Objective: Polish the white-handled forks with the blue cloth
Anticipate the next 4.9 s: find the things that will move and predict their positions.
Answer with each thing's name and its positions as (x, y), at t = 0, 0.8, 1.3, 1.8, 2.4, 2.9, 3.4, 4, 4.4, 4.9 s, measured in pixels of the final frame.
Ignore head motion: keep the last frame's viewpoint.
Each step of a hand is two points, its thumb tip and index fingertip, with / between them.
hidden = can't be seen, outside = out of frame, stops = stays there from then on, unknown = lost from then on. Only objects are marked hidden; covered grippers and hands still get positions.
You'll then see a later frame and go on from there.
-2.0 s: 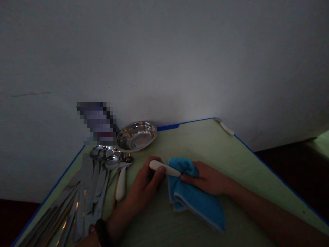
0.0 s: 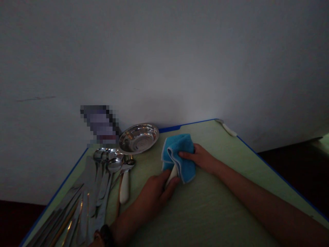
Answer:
white-handled fork: (174, 171) (173, 168) (174, 172) (173, 180) (168, 170) (172, 172) (160, 161) (165, 163) (160, 161) (157, 160)
blue cloth: (179, 156) (186, 164) (189, 169) (189, 174) (185, 159) (184, 160) (187, 150) (187, 155) (185, 158) (187, 146)
left hand: (179, 180)/(177, 188) (166, 170)/(167, 184) (165, 170)/(167, 181) (169, 180)/(168, 190) (161, 169)/(160, 180) (165, 174)/(162, 191) (151, 163)/(149, 182) (159, 167)/(157, 188) (154, 165)/(153, 184) (151, 164)/(151, 185)
right hand: (180, 155)/(176, 152) (185, 167)/(177, 158) (187, 165)/(180, 163) (185, 174)/(180, 170) (189, 154)/(181, 150) (191, 158)/(182, 152) (196, 135)/(183, 141) (190, 145)/(182, 146) (192, 140)/(180, 147) (196, 131)/(180, 138)

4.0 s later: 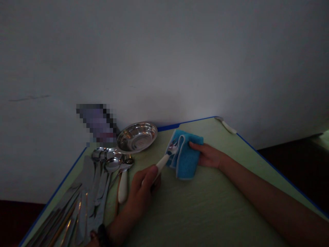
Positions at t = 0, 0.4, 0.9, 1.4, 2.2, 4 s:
white-handled fork: (163, 162) (158, 160) (155, 159) (164, 159) (171, 168) hidden
blue cloth: (185, 154) (183, 156) (185, 144) (181, 158) (181, 160) (189, 161)
left hand: (156, 166)/(155, 187) (152, 164)/(151, 184) (149, 163)/(149, 184) (159, 165)/(159, 185) (171, 175)/(166, 192) unknown
right hand: (188, 144)/(180, 144) (191, 139)/(178, 145) (195, 129)/(179, 137) (187, 147)/(176, 149) (183, 145)/(177, 149) (189, 146)/(184, 152)

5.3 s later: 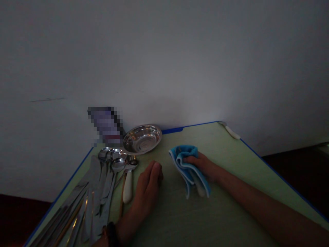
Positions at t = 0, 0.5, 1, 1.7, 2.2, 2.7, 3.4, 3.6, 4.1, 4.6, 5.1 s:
white-handled fork: (196, 180) (169, 169) (173, 171) (179, 174) (181, 181) (180, 184) (180, 172) (183, 178) (179, 175) (186, 168) (185, 172)
blue cloth: (189, 169) (187, 180) (192, 189) (200, 192) (203, 198) (200, 201) (200, 186) (203, 195) (199, 196) (210, 179) (204, 187)
left hand: (160, 164)/(161, 179) (168, 168)/(160, 174) (173, 172)/(171, 189) (160, 161)/(161, 179) (173, 174)/(174, 186) (176, 178)/(176, 192) (163, 165)/(164, 180) (172, 173)/(175, 180) (166, 165)/(165, 180) (171, 174)/(168, 163) (173, 176)/(171, 164)
right hand: (181, 161)/(179, 160) (177, 174)/(171, 171) (178, 188)/(180, 184) (194, 191)/(185, 190) (182, 192)/(189, 195) (180, 198)/(191, 195) (187, 175)/(184, 180) (187, 190)/(188, 190) (180, 188)/(187, 191) (190, 167)/(194, 175) (192, 177)/(186, 181)

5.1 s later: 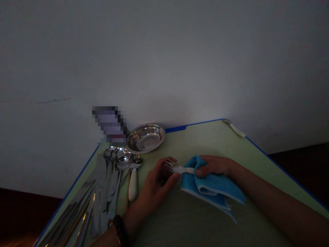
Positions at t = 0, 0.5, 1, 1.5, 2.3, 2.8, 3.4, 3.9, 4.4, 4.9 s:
white-handled fork: (190, 170) (188, 172) (191, 175) (180, 164) (170, 157) (169, 161) (169, 164) (166, 161) (156, 164) (162, 169)
blue cloth: (210, 185) (208, 186) (208, 186) (205, 186) (189, 185) (187, 189) (185, 192) (182, 187) (182, 163) (187, 151)
left hand: (177, 174)/(175, 162) (174, 172)/(174, 165) (178, 177)/(180, 164) (162, 161)/(165, 154) (163, 158)/(168, 152) (167, 160)/(168, 161) (165, 159)/(164, 164) (162, 156)/(165, 159) (150, 154)/(158, 159) (159, 159)/(167, 172)
right hand: (197, 175)/(191, 179) (202, 183)/(188, 179) (197, 177)/(189, 180) (195, 175)/(189, 179) (179, 169)/(175, 168) (176, 175)/(174, 177) (174, 177)/(173, 178) (174, 169)/(175, 176) (188, 145)/(180, 152) (199, 137)/(184, 139)

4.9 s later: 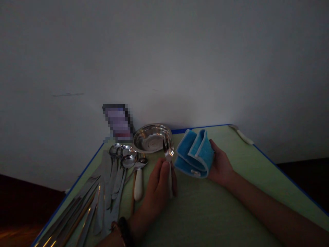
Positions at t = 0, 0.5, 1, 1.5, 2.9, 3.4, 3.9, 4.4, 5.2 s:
white-handled fork: (170, 170) (174, 167) (182, 170) (182, 174) (188, 181) stops
blue cloth: (194, 154) (195, 167) (194, 167) (195, 172) (213, 190) (210, 188) stops
left hand: (168, 160)/(174, 174) (178, 166)/(180, 174) (186, 174)/(188, 181) (183, 175)/(187, 183) (185, 177)/(184, 179) stops
right hand: (207, 141)/(192, 141) (201, 144)/(187, 154) (201, 144)/(187, 155) (198, 157)/(189, 160) (204, 185)/(195, 184) (195, 179)/(194, 180) (198, 178)/(192, 178) (198, 179)/(192, 177) (196, 177)/(191, 177)

